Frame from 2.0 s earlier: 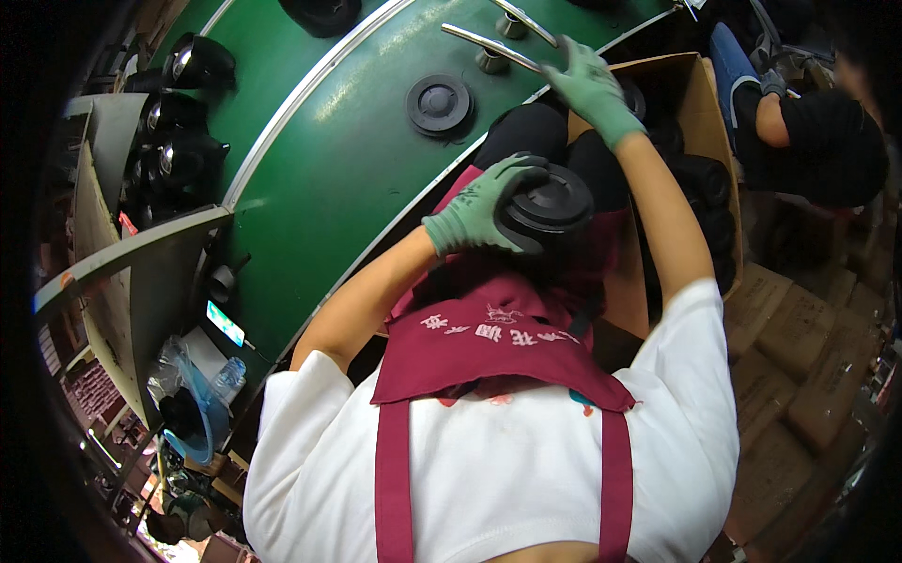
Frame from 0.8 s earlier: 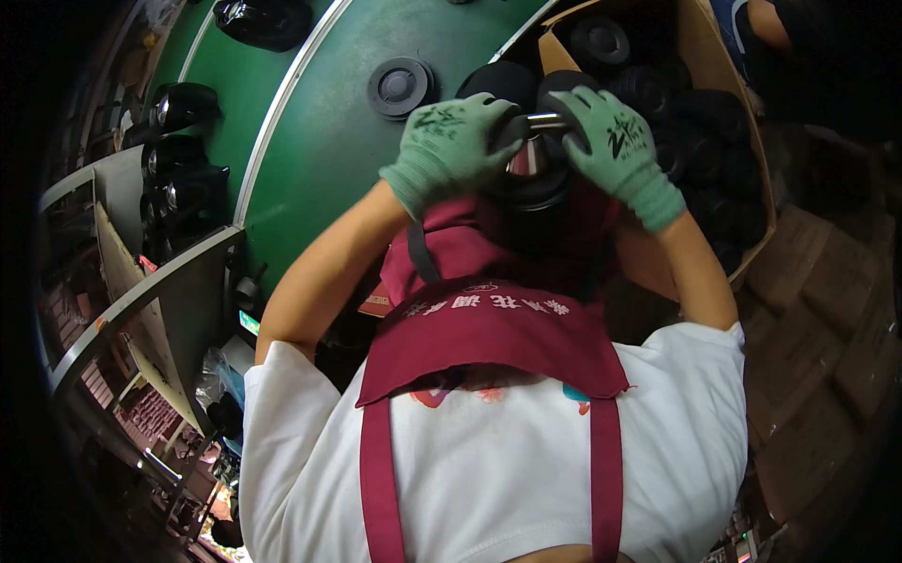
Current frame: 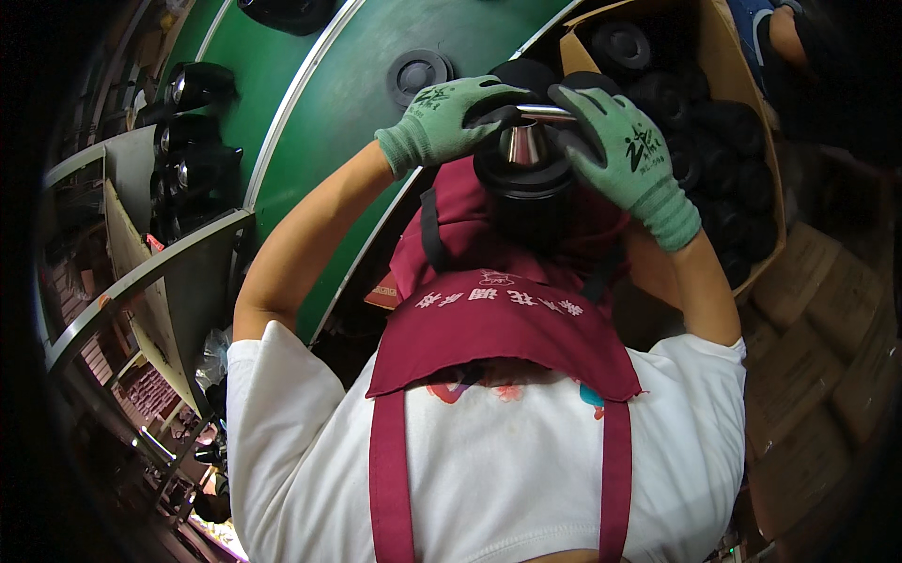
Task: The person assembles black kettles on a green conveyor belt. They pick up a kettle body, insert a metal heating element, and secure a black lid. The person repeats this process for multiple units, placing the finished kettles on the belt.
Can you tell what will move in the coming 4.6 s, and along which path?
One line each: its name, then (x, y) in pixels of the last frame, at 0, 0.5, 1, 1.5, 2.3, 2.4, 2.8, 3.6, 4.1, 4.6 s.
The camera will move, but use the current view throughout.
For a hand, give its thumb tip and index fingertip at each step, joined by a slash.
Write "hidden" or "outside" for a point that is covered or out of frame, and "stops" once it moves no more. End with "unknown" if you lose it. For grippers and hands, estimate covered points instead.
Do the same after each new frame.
black kettle: (526, 194) (526, 194) (526, 194) (526, 194) (526, 194) (526, 194) (526, 194) (526, 194) (526, 194) (468, 144)
metal T-handle wrench: (526, 127) (569, 103) (527, 153) (556, 131) (524, 135) (529, 132) (542, 131) (544, 184) (606, 147) (493, 24)
left hand: (506, 119)/(518, 92) (566, 143)/(541, 102) (504, 95)/(503, 87) (540, 61)/outside (556, 154)/(534, 139) (550, 163)/(532, 119) (534, 166)/(523, 123) (536, 155)/(567, 150) (589, 111)/(618, 60) (473, 220)/(467, 166)
right hand: (569, 136)/(558, 89) (574, 100)/(551, 67) (577, 162)/(574, 127) (549, 78)/(538, 44) (516, 83)/(527, 91) (537, 98)/(530, 85) (584, 146)/(578, 134) (543, 205)/(547, 211) (602, 151)/(601, 178) (480, 45)/(499, 36)

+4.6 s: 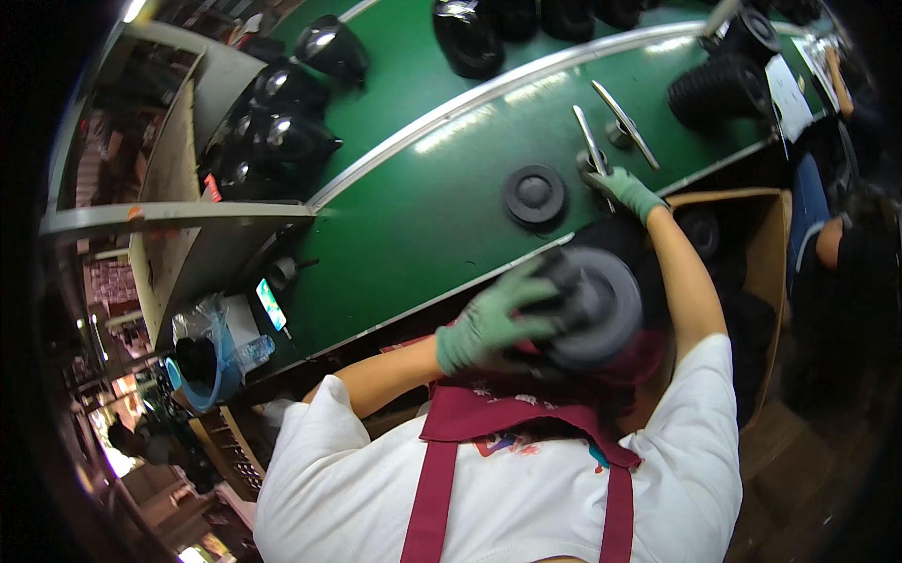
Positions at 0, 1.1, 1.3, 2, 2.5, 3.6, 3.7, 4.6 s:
black kettle: (578, 312) (411, 66) stops
black kettle: (333, 51) (325, 71) (302, 137) (494, 331) (452, 311) (502, 313) (506, 320) (527, 339)
round black lid: (534, 194) (534, 194) (534, 194) (534, 194) (534, 194) (587, 328) (583, 336) (638, 345)
left hand: (539, 353)/(560, 318) (340, 83)/(327, 77) (312, 166)/(304, 149) (450, 338)/(454, 289) (418, 305)/(436, 292) (459, 322)/(470, 283) (464, 325)/(478, 289) (462, 304)/(475, 268)
right hand: (579, 180)/(594, 172) (450, 136)/(463, 104) (447, 193)/(439, 130) (566, 325)/(574, 302) (521, 217)/(526, 196) (564, 382)/(600, 279) (566, 378)/(598, 275) (636, 364)/(650, 285)

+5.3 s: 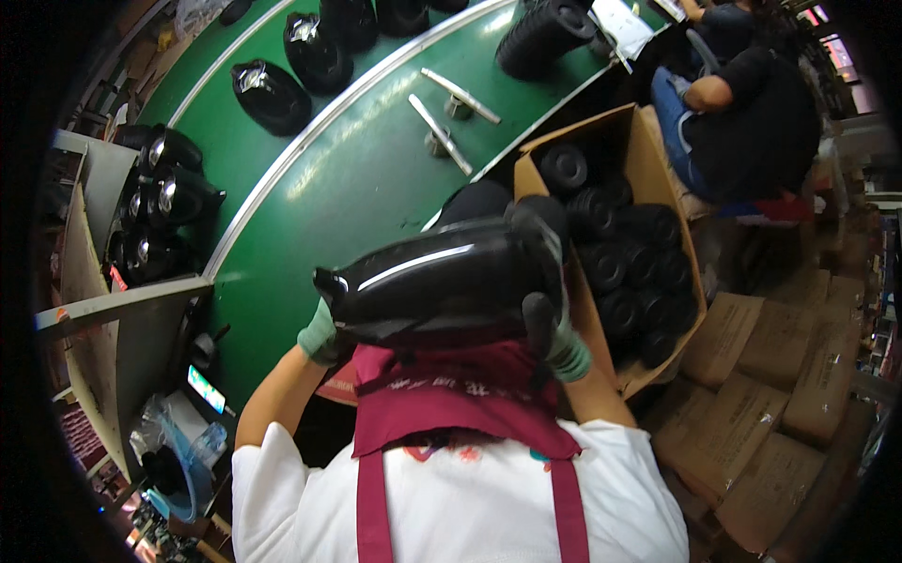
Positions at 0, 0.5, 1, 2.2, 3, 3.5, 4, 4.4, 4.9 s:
black kettle: (437, 284) (438, 266) (525, 260) (504, 291) (497, 305) stops
metal T-handle wrench: (438, 139) (438, 139) (438, 139) (438, 139) (521, 257) (506, 265) (486, 277) (466, 257) (474, 254)
round black lid: (536, 267) (546, 248) hidden (506, 274) (502, 282) stops
left hand: (368, 275)/(375, 249) (363, 257)/(377, 234) (468, 275)/(460, 177) (475, 311)/(466, 234) (503, 246)/(520, 217) (492, 260)/(500, 241) (514, 193)/(505, 158) (490, 252)/(471, 229) (503, 264)/(474, 240)
right hand: (515, 298)/(529, 225) (546, 255)/(540, 186) (543, 262)/(523, 222) (510, 312)/(499, 240) (541, 273)/(535, 236) (567, 223)/(546, 212) (501, 263)/(489, 234) (471, 199)/(462, 185) (457, 200)/(456, 188)

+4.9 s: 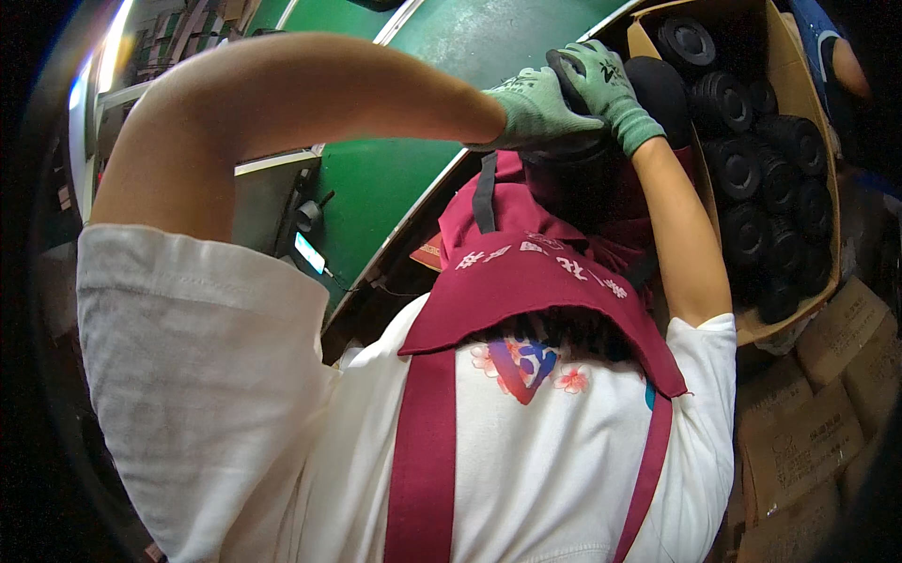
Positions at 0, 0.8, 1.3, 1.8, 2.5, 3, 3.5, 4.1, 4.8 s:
black kettle: (571, 176) (571, 176) (430, 91) outside outside stops
black kettle: (290, 84) (290, 84) (290, 84) (290, 84) (300, 96) (357, 118) (435, 52) stops
metal T-handle wrench: (575, 120) (630, 44) (515, 8) (526, 8) stops
round black lid: (582, 135) (582, 135) (370, 79) hidden hidden hidden hidden hidden hidden
stack of black lids: hidden hidden hidden hidden hidden (714, 109) (721, 132) (697, 133) (742, 130)
left hand: (599, 126)/(572, 101) (587, 110)/(593, 33) (396, 107)/(387, 81) (363, 6)/outside (299, 102)/(282, 93) (353, 156)/(345, 133) (739, 128)/(718, 79) (705, 130)/(701, 81) (760, 146)/(744, 88)
right hand: (555, 60)/(557, 51) (664, 80)/(678, 75) (546, 24)/outside (423, 9)/outside (439, 39)/(444, 12) (766, 95)/(759, 96) (744, 137)/(735, 121) (709, 121)/(704, 104) (781, 113)/(787, 102)

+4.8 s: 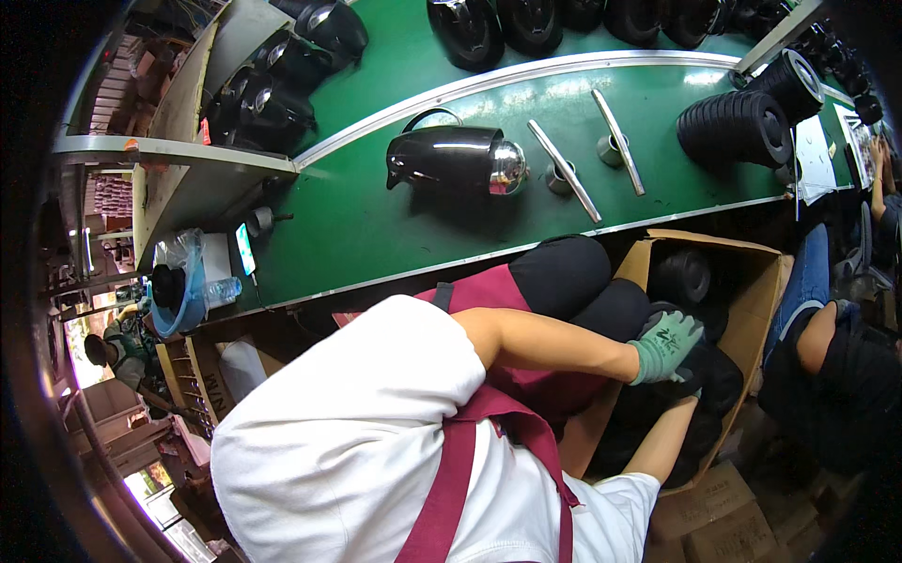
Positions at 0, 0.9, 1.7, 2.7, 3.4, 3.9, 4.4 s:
black kettle: (454, 160) (454, 160) (401, 188) (441, 305) (415, 258) (435, 300) (443, 318)
stack of black lids: (674, 352) (599, 189) (568, 172) stops
round black lid: hidden hidden (528, 152) (528, 152) (533, 218) (521, 349) (531, 347)
left hand: (678, 381)/(697, 329) (586, 202)/(560, 126) (364, 158)/(386, 143) (388, 283)/(417, 250) (363, 267)/(403, 255) (382, 269)/(411, 261) (394, 268)/(413, 250)
right hand: (720, 348)/(732, 339) (585, 174)/(580, 145) (422, 260)/(405, 207) (524, 341)/(542, 298) (497, 265)/(550, 174) (454, 375)/(529, 300) (516, 344)/(546, 280)

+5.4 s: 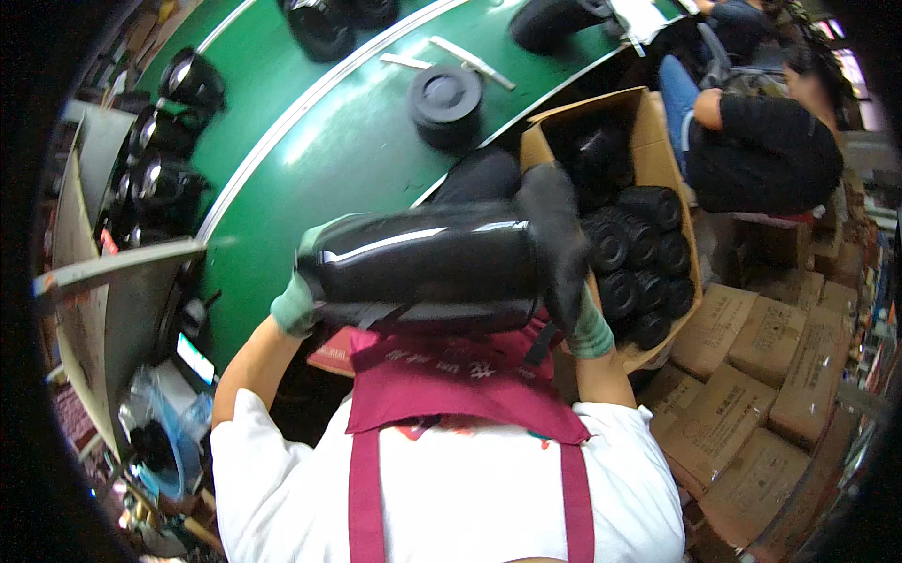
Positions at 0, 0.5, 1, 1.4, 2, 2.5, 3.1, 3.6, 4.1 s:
black kettle: (430, 267) (441, 264) (437, 252) (542, 218) (531, 261) (465, 270) (511, 256) (503, 259) (502, 261)
round black lid: (543, 253) (547, 243) (554, 233) (557, 247) (562, 271) (568, 304) (576, 254) (507, 232) (512, 233)
left hand: (369, 257)/(379, 222) (375, 246)/(392, 216) (372, 234)/(387, 205) (463, 286)/(439, 181) (507, 336)/(500, 278) (398, 170)/(429, 172) (448, 223)/(446, 202) (492, 264)/(501, 208) (449, 162)/(441, 113)
right hand: (530, 246)/(521, 204) (523, 257)/(526, 191) (522, 261)/(539, 183) (504, 261)/(536, 229) (542, 265)/(563, 212) (525, 336)/(534, 284) (559, 253)/(564, 196) (529, 105)/(528, 93) (456, 86)/(457, 77)

